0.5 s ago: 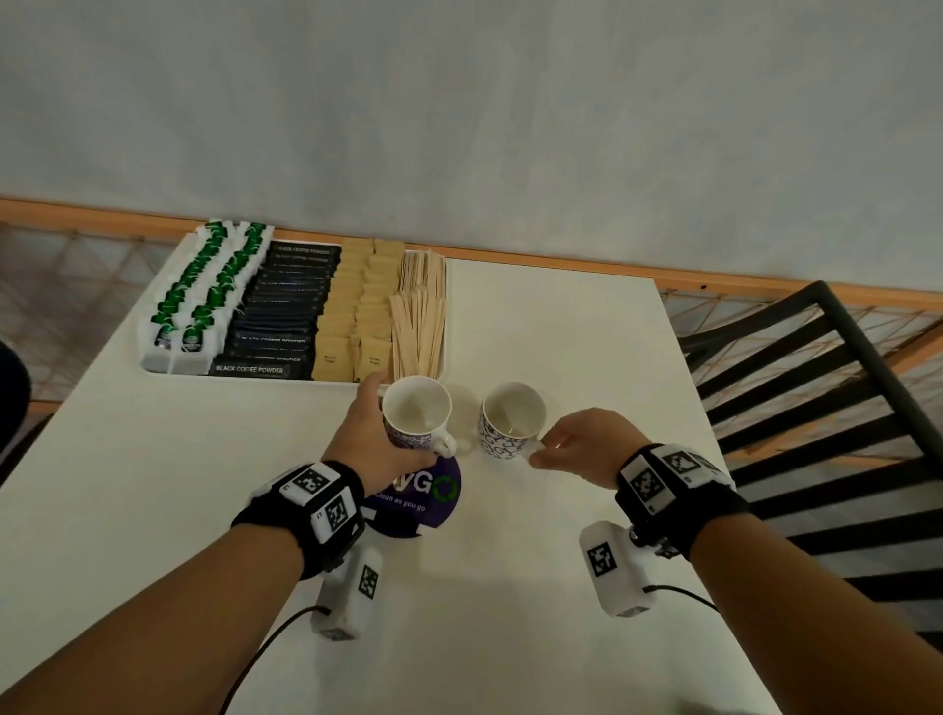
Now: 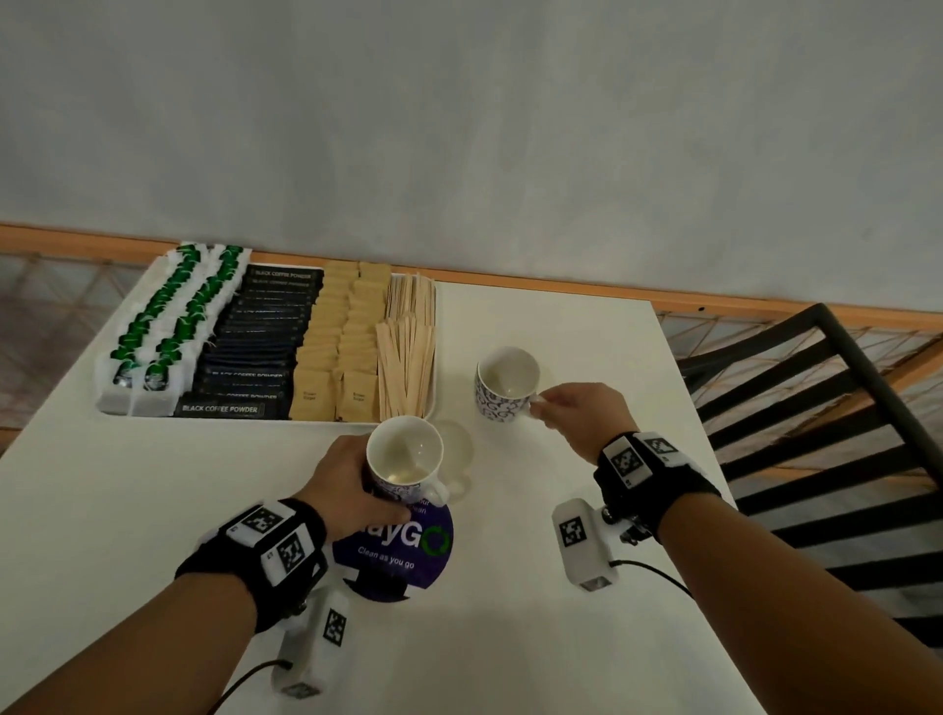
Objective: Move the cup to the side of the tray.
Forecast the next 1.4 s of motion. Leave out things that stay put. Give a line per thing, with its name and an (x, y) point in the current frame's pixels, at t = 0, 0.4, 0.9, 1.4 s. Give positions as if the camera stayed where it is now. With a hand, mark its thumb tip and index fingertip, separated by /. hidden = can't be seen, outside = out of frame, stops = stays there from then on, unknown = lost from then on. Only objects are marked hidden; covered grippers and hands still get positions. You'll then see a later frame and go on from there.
white cup with blue pattern: (507, 383) (481, 317) (463, 293) (463, 292)
left hand: (416, 518)/(412, 456) (416, 512)/(413, 438) (411, 510)/(404, 434) (410, 511)/(401, 438)
right hand: (531, 402)/(533, 410) (504, 331)/(506, 334) (487, 300)/(487, 303) (485, 298)/(485, 305)

